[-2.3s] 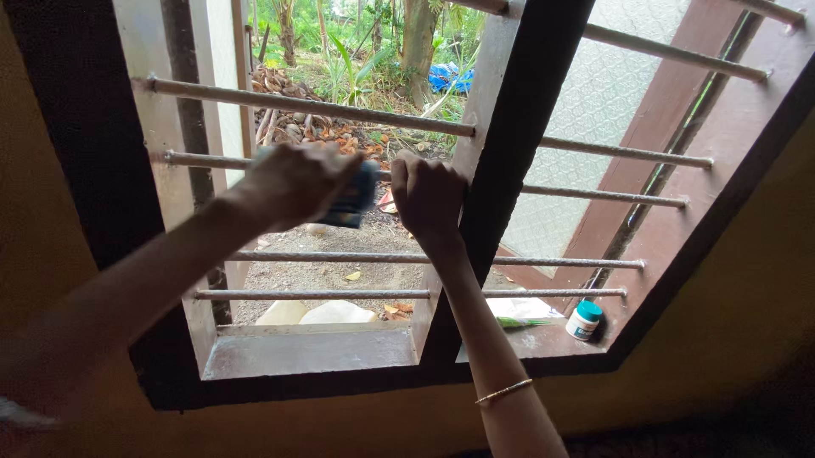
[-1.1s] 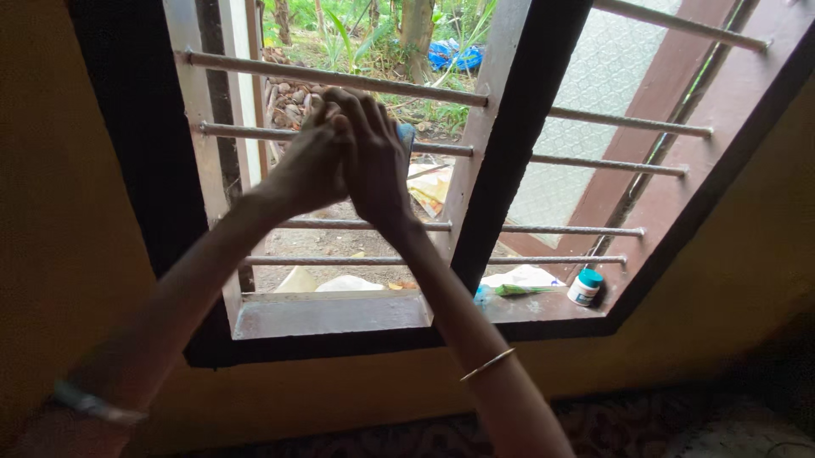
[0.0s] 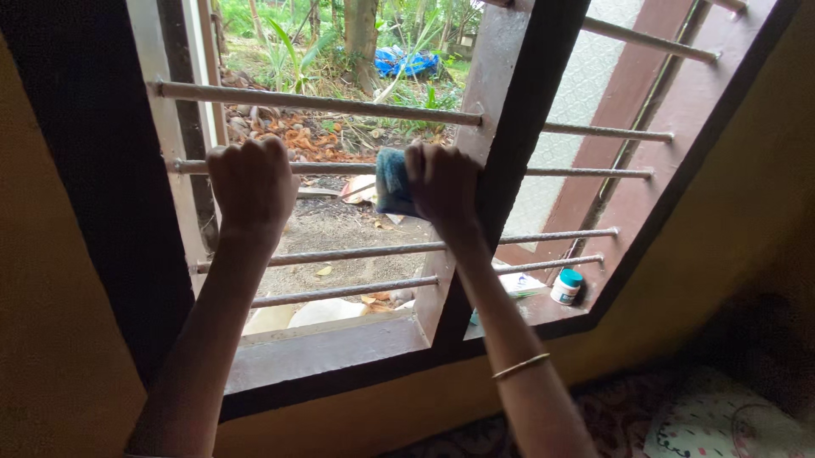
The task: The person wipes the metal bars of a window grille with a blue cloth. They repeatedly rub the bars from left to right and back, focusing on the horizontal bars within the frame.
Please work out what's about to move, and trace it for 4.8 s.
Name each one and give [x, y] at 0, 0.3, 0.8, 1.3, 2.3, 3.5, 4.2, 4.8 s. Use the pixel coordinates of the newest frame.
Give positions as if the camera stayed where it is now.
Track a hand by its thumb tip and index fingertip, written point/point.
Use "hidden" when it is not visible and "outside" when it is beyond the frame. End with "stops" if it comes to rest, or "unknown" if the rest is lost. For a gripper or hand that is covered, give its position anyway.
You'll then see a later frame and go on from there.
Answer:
blue cloth: [414, 182] [339, 184] [339, 181] [348, 170] [367, 175] [346, 170] [387, 164] [418, 166]
left hand: [272, 159]/[271, 178] [289, 164]/[274, 177] [298, 150]/[278, 176] [286, 150]/[278, 173] [282, 152]/[278, 174] [286, 152]/[273, 177] [279, 161]/[273, 175] [270, 155]/[269, 174]
right hand: [409, 150]/[420, 150] [322, 156]/[348, 174] [315, 147]/[332, 170] [292, 218]/[302, 143] [341, 190]/[341, 137] [309, 144]/[326, 172] [343, 139]/[365, 152] [382, 155]/[402, 155]

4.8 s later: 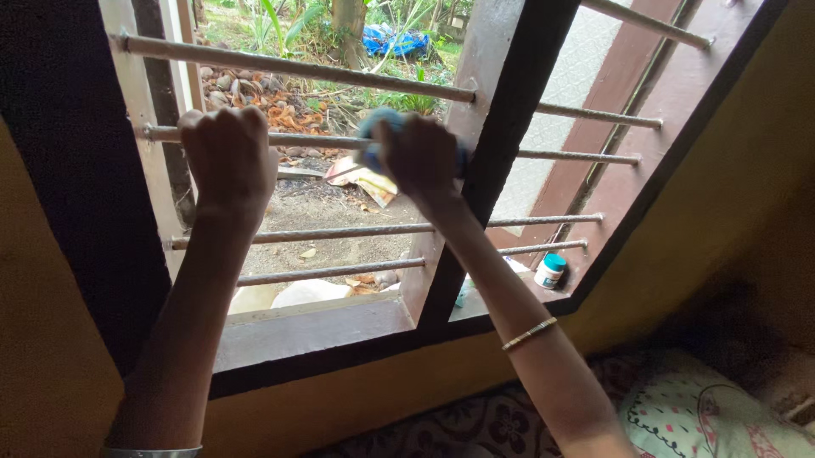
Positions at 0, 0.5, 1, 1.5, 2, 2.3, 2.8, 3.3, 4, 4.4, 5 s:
blue cloth: [407, 144] [402, 141] [416, 141] [373, 147] [347, 144] [409, 141] [410, 139] [367, 139] [414, 139] [415, 143] [405, 142]
left hand: [250, 129]/[249, 149] [259, 120]/[250, 150] [257, 118]/[248, 146] [254, 132]/[243, 143] [262, 141]/[244, 153] [258, 134]/[247, 148] [262, 126]/[254, 144] [256, 132]/[249, 148] [259, 136]/[247, 147] [255, 138]/[244, 148] [251, 134]/[237, 138]
right hand: [370, 130]/[391, 132] [392, 161]/[405, 110] [393, 173]/[414, 115] [337, 137]/[355, 121] [318, 124]/[341, 155] [389, 114]/[412, 153] [393, 112]/[417, 142] [350, 167]/[362, 127] [371, 168]/[408, 110] [378, 175]/[405, 124] [370, 133]/[387, 124]

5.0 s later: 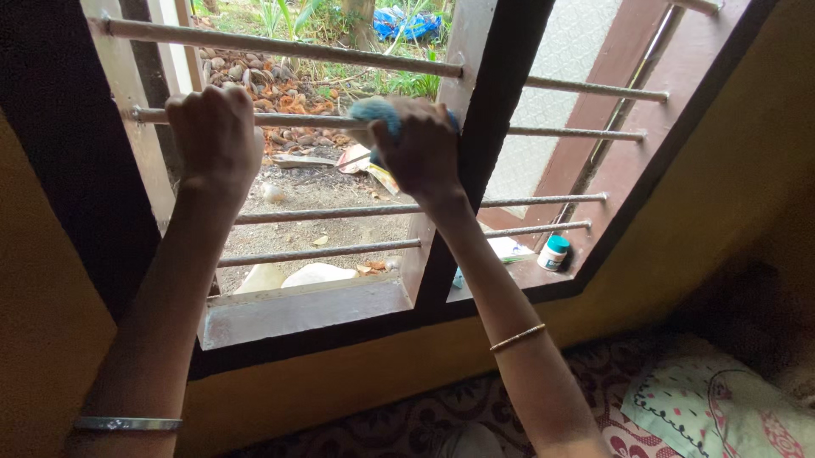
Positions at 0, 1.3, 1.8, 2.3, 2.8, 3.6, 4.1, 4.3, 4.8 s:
blue cloth: [399, 127] [397, 134] [320, 147] [359, 134] [388, 140] [309, 137] [388, 142] [394, 149] [365, 137]
left hand: [247, 121]/[233, 124] [248, 122]/[238, 133] [245, 118]/[232, 128] [237, 121]/[232, 132] [235, 117]/[237, 141] [270, 115]/[249, 135] [257, 131]/[242, 138] [257, 131]/[242, 139] [252, 125]/[241, 134]
right hand: [362, 118]/[381, 109] [371, 161]/[394, 104] [298, 151]/[278, 98] [333, 149]/[351, 91] [367, 167]/[373, 115] [278, 110]/[260, 77] [375, 155]/[384, 115] [440, 117]/[419, 112] [324, 111]/[323, 93]

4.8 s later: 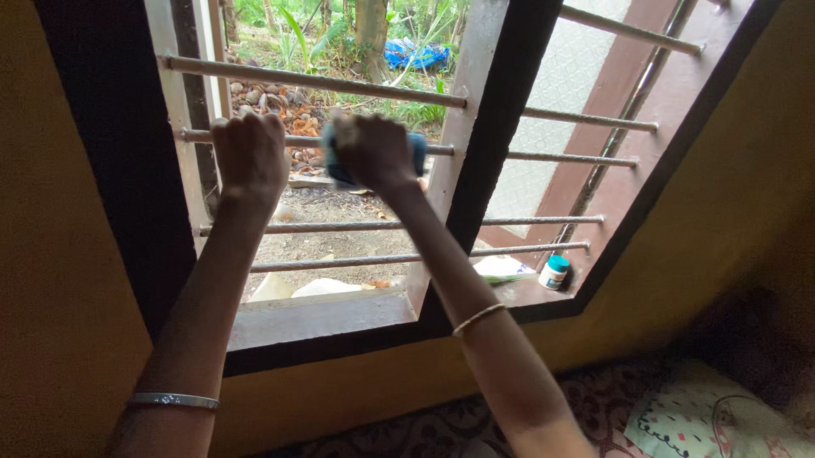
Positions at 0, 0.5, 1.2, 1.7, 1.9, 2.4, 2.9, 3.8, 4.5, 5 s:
blue cloth: [373, 153] [365, 153] [369, 146] [398, 152] [384, 145] [394, 152] [398, 154] [355, 144] [386, 149] [314, 160]
left hand: [272, 140]/[262, 148] [277, 143]/[264, 134] [327, 196]/[341, 187] [296, 123]/[272, 141] [290, 118]/[274, 148] [288, 112]/[265, 154] [290, 110]/[271, 153] [290, 112]/[277, 142] [292, 112]/[277, 141] [310, 163]/[309, 113]
right hand: [338, 129]/[338, 113] [343, 122]/[354, 137] [343, 118]/[356, 135] [387, 121]/[401, 143] [368, 108]/[377, 130] [399, 124]/[408, 145] [389, 114]/[408, 150] [348, 128]/[361, 121] [380, 123]/[392, 133] [375, 113]/[389, 145]

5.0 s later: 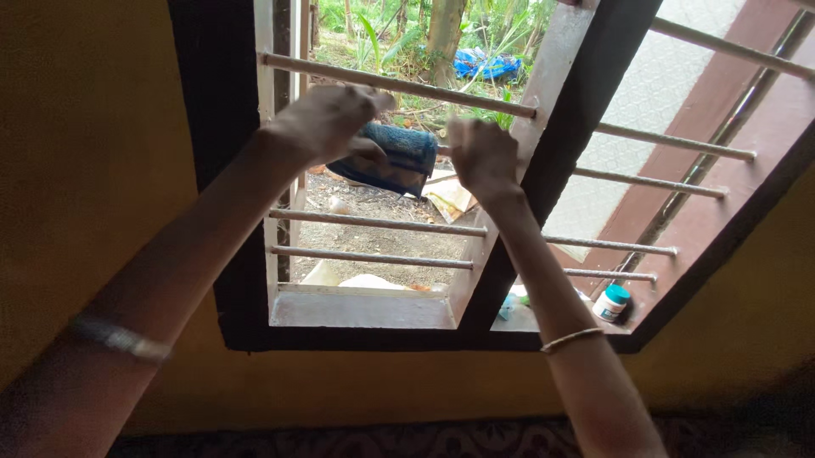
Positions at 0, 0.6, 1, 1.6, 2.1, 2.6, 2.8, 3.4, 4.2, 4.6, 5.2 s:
blue cloth: [386, 158] [404, 158] [360, 143] [330, 131] [406, 151] [331, 136] [331, 135] [387, 148] [336, 148] [388, 154] [339, 139]
left hand: [382, 160]/[388, 112] [404, 179]/[400, 153] [362, 165]/[373, 136] [349, 146]/[353, 119] [429, 146]/[433, 124] [347, 145]/[347, 119] [334, 141]/[346, 119] [399, 148]/[414, 130] [345, 142]/[347, 125] [395, 160]/[404, 132] [332, 136]/[355, 117]
right hand: [450, 118]/[459, 151] [447, 141]/[466, 177] [453, 133]/[468, 164] [455, 127]/[467, 161] [448, 123]/[466, 158] [454, 124]/[467, 156] [454, 124]/[467, 157] [451, 131]/[467, 164] [453, 128]/[468, 161] [452, 127]/[463, 158] [455, 124]/[466, 155]

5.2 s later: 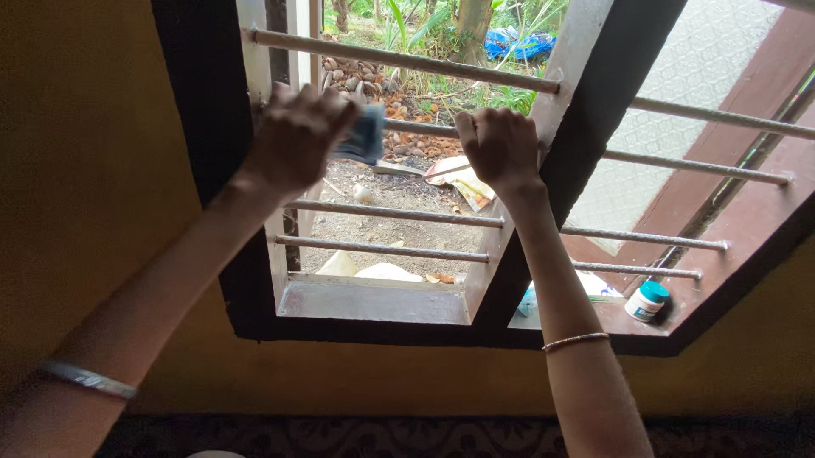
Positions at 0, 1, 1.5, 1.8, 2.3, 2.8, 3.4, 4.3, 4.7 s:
blue cloth: [339, 131] [417, 145] [330, 132] [339, 144] [417, 142] [336, 132] [420, 144] [380, 141] [421, 147]
left hand: [332, 128]/[354, 107] [424, 146]/[432, 120] [315, 131]/[341, 111] [333, 138]/[354, 113] [422, 138]/[438, 112] [320, 127]/[345, 106] [426, 145]/[441, 114] [391, 147]/[381, 113] [429, 176]/[414, 95]
right hand: [462, 112]/[476, 144] [462, 112]/[476, 143] [459, 113]/[473, 146] [459, 119]/[476, 149] [462, 112]/[476, 143] [460, 115]/[473, 145] [463, 114]/[475, 136] [458, 113]/[472, 144] [483, 97]/[485, 110]

